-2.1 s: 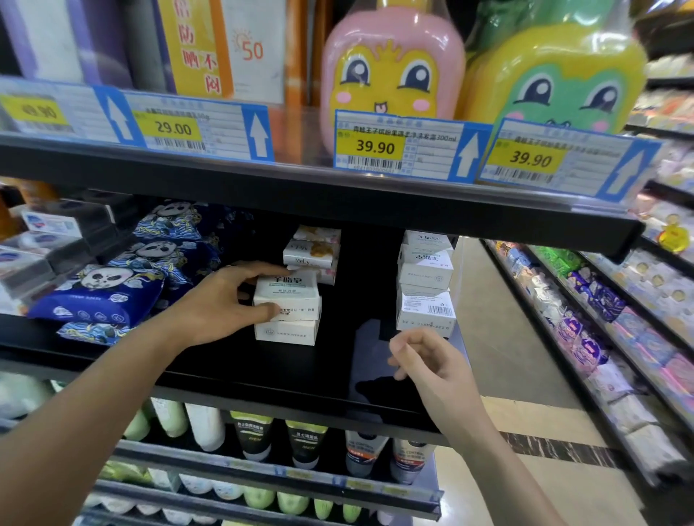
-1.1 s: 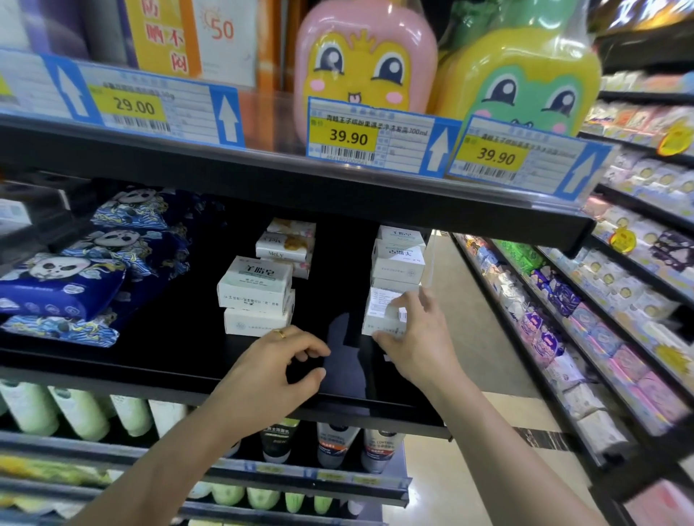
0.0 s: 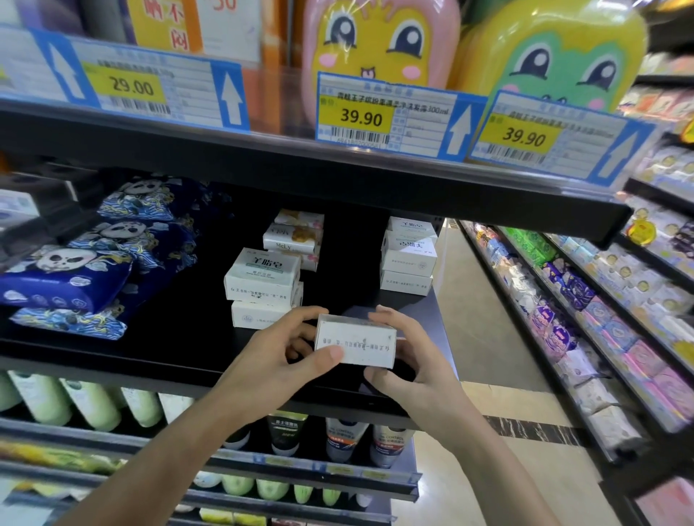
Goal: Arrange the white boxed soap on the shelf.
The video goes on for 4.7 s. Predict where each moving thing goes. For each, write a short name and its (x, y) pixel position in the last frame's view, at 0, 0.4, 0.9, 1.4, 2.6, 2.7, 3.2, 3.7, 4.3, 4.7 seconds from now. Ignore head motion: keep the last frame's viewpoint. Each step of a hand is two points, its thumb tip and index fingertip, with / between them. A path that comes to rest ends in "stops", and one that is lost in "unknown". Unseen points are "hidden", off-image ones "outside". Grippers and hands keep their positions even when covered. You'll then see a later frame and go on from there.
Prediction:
white soap box: (356, 342) (360, 328) (353, 335) (353, 334) (343, 333) (345, 336) (350, 338) (350, 332) (343, 339) (348, 336)
left hand: (335, 353)/(330, 308) (341, 359)/(337, 300) (329, 358)/(330, 323) (333, 352)/(334, 320) (330, 368)/(328, 301) (331, 372)/(331, 303) (335, 370)/(333, 300) (337, 374)/(325, 282) (327, 359)/(330, 298) (329, 357)/(335, 317)
right hand: (370, 371)/(373, 315) (375, 354)/(375, 316) (367, 364)/(371, 311) (373, 353)/(371, 325) (354, 375)/(379, 302) (357, 376)/(381, 301) (362, 373)/(371, 314) (362, 366)/(372, 317) (354, 363)/(364, 321) (365, 354)/(390, 297)

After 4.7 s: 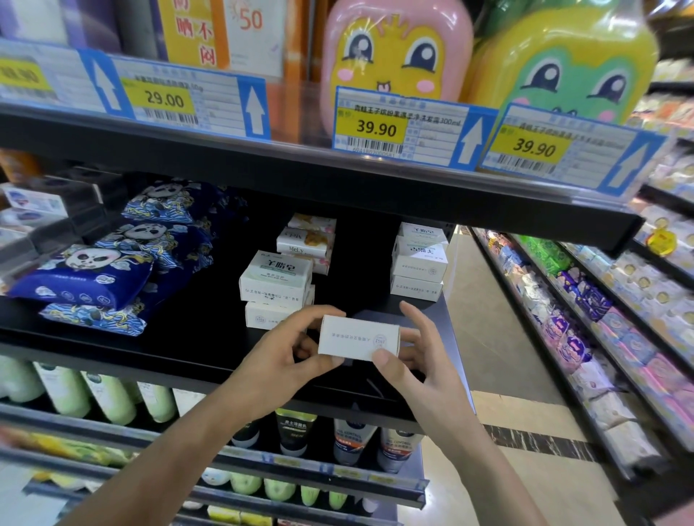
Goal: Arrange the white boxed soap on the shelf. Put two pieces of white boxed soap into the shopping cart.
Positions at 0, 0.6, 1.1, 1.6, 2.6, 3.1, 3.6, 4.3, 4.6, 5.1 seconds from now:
white soap box: (359, 338) (363, 344) (372, 335) (374, 338) (368, 338) (367, 334) (358, 338) (543, 427) outside hidden
white soap box: (276, 279) (276, 279) (276, 279) (276, 279) (276, 279) (276, 279) (281, 281) (443, 364) outside outside
left hand: (339, 360)/(346, 320) (346, 359)/(350, 320) (345, 357)/(344, 321) (342, 352)/(334, 345) (344, 356)/(335, 334) (330, 343)/(329, 332) (281, 307)/(288, 243) (441, 408)/(444, 328) outside outside
right hand: (375, 357)/(400, 302) (373, 371)/(390, 314) (388, 356)/(389, 340) (398, 341)/(388, 332) (376, 355)/(388, 319) (360, 369)/(385, 319) (360, 367)/(376, 320) (532, 458)/(584, 417) outside unknown

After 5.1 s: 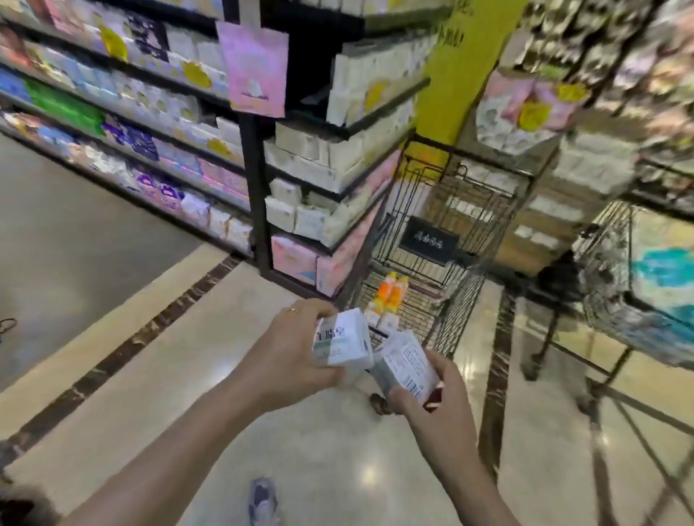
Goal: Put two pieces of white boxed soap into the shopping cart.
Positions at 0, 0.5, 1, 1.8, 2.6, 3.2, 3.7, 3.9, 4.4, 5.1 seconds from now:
white soap box: (404, 368) (423, 296) (416, 324) (406, 332) hidden hidden hidden hidden hidden hidden
white soap box: (343, 339) (390, 274) (381, 321) (373, 334) (395, 262) hidden hidden hidden hidden hidden
left hand: (343, 373)/(337, 317) (393, 290)/(382, 268) (384, 330)/(367, 317) (384, 342)/(355, 325) (359, 246)/(361, 245) (29, 480)/(34, 457) unknown
right hand: (389, 387)/(422, 352) (412, 301)/(436, 298) (409, 325)/(427, 333) (401, 329)/(416, 340) (387, 242)/(388, 243) (56, 411)/(64, 416) unknown

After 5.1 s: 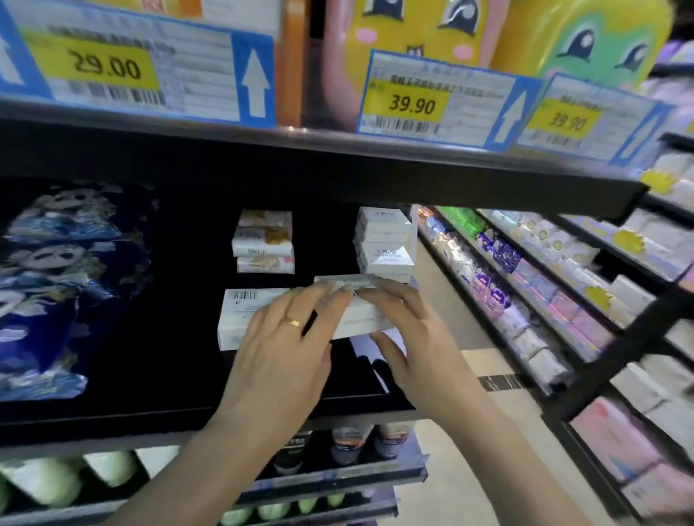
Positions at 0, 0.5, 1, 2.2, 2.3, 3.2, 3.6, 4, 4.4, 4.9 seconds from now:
white soap box: (356, 306) (388, 314) (383, 319) (385, 312) (384, 312) (374, 315) (366, 318) (367, 321) (366, 322) (374, 315)
left hand: (318, 353)/(338, 291) (374, 332)/(372, 287) (367, 334)/(362, 294) (373, 359)/(349, 270) (373, 358)/(353, 267) (386, 353)/(348, 277) (370, 338)/(343, 281) (377, 335)/(341, 288) (376, 333)/(342, 291) (381, 317)/(356, 282)
right hand: (380, 331)/(363, 291) (407, 336)/(401, 298) (410, 343)/(403, 295) (396, 348)/(406, 290) (397, 350)/(403, 292) (391, 336)/(382, 297) (377, 362)/(392, 283) (378, 356)/(382, 310) (377, 357)/(380, 316) (384, 347)/(387, 310)

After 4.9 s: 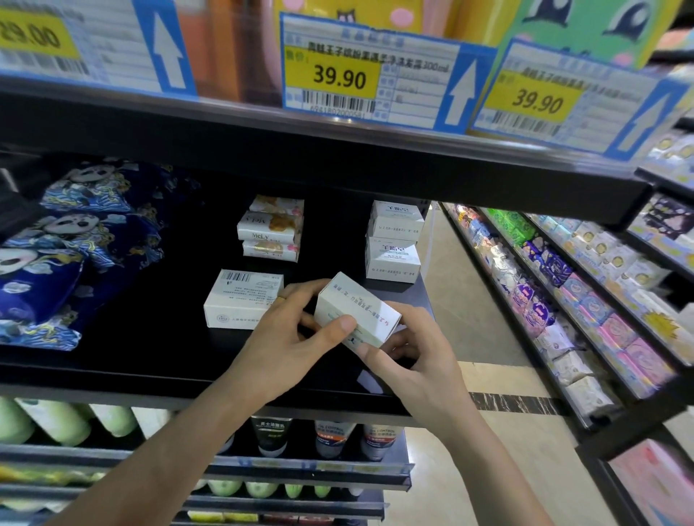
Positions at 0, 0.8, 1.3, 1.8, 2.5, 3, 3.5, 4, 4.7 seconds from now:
white soap box: (243, 299) (243, 299) (243, 299) (243, 299) (268, 302) (297, 301) (339, 328) outside hidden
white soap box: (357, 312) (356, 315) (356, 321) (354, 331) (367, 327) (377, 321) (408, 335) outside hidden
left hand: (355, 314)/(340, 276) (338, 333)/(338, 282) (348, 333)/(338, 305) (338, 313)/(344, 306) (271, 320)/(277, 257) (311, 329)/(292, 275) (355, 355)/(337, 298) outside unknown
right hand: (362, 346)/(369, 308) (366, 345)/(375, 300) (381, 332)/(378, 302) (372, 336)/(381, 296) (386, 335)/(377, 312) (391, 335)/(392, 312) (408, 359)/(425, 337) outside unknown

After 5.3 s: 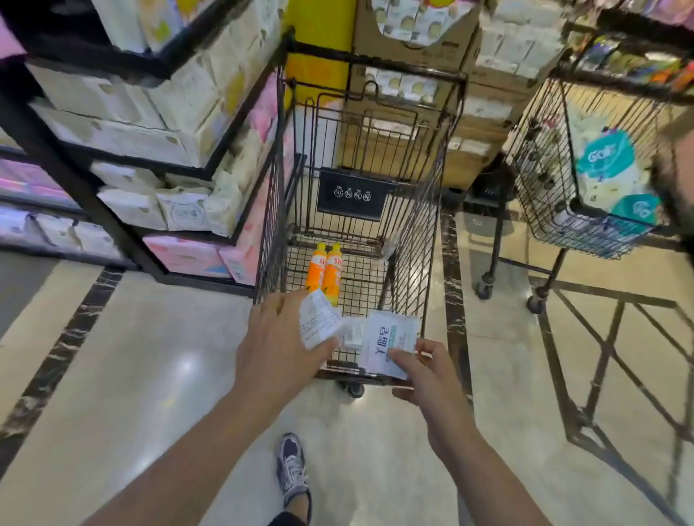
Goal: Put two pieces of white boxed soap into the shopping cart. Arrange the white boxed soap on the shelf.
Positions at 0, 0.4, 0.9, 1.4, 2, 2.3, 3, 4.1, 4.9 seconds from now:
white soap box: (320, 320) (309, 307) (320, 329) (314, 342) (314, 331) hidden hidden hidden hidden
white soap box: (389, 344) (355, 318) (358, 322) (358, 327) (358, 318) (358, 318) hidden hidden hidden
left hand: (337, 339)/(310, 294) (323, 321)/(293, 302) (336, 339)/(300, 325) (333, 350)/(291, 335) (306, 320)/(303, 308) (176, 369)/(178, 367) unknown
right hand: (391, 350)/(406, 342) (355, 318)/(363, 325) (364, 326)/(361, 326) (361, 327)/(368, 326) (330, 304)/(324, 305) (260, 353)/(262, 364) unknown

